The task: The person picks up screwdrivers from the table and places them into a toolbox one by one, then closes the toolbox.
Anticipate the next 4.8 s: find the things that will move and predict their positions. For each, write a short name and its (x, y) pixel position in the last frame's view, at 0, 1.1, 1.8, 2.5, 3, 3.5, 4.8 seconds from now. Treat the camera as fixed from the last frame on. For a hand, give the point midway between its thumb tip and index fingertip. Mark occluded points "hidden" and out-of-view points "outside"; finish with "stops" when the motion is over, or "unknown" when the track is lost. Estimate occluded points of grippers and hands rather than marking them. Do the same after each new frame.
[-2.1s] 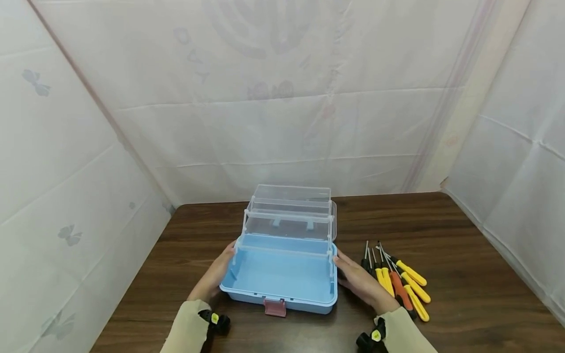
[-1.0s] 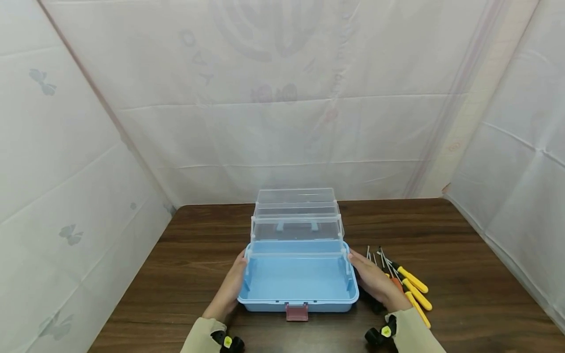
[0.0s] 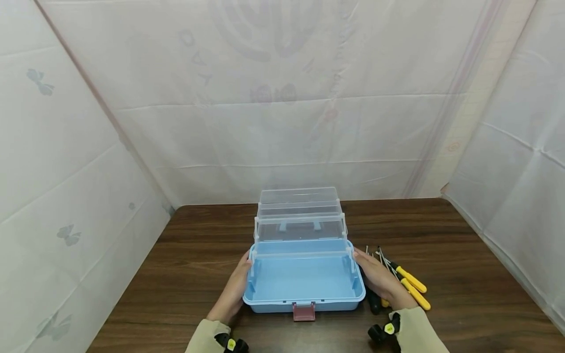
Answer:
right hand: (345, 251) (347, 252) (362, 259) (389, 276) (392, 293) (391, 302) (392, 304)

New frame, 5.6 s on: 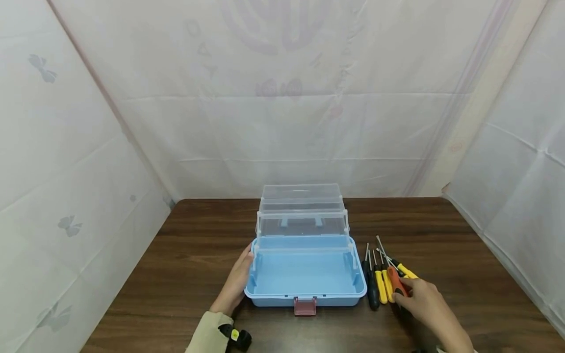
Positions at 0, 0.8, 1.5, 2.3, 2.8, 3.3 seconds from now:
orange-handled screwdriver: (393, 275) (389, 261) (383, 249) (368, 243) (355, 242) hidden
right hand: (392, 291) (388, 275) (383, 266) (370, 258) (360, 256) unknown

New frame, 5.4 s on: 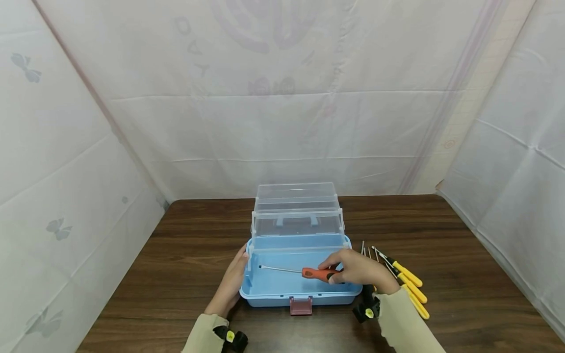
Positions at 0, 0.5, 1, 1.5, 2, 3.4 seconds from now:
orange-handled screwdriver: (309, 273) (308, 278) (305, 284) (305, 289) stops
right hand: (317, 279) (315, 284) (311, 288) stops

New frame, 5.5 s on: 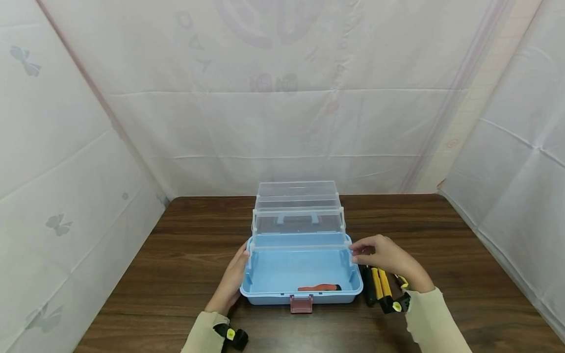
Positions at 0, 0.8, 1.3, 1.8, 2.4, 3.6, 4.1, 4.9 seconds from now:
right hand: (345, 256) (365, 258) (379, 259) (388, 260) (391, 262) (397, 269) stops

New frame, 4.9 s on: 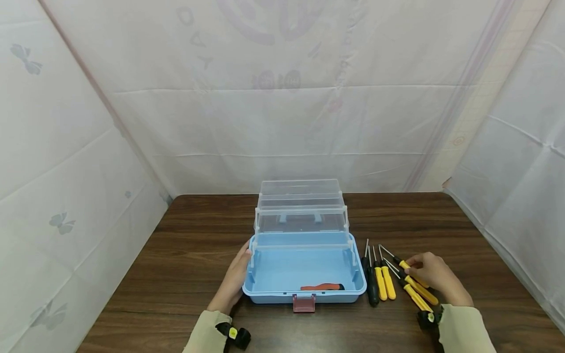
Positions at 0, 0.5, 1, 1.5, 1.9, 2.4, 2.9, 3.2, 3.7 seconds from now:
yellow and black screwdriver: (403, 264) (403, 260) (401, 256) (398, 253) (394, 250) (390, 246) (384, 241) (381, 238) hidden
right hand: (401, 270) (401, 266) (399, 262) (395, 258) (391, 255) (386, 251) (381, 247) (378, 244) unknown

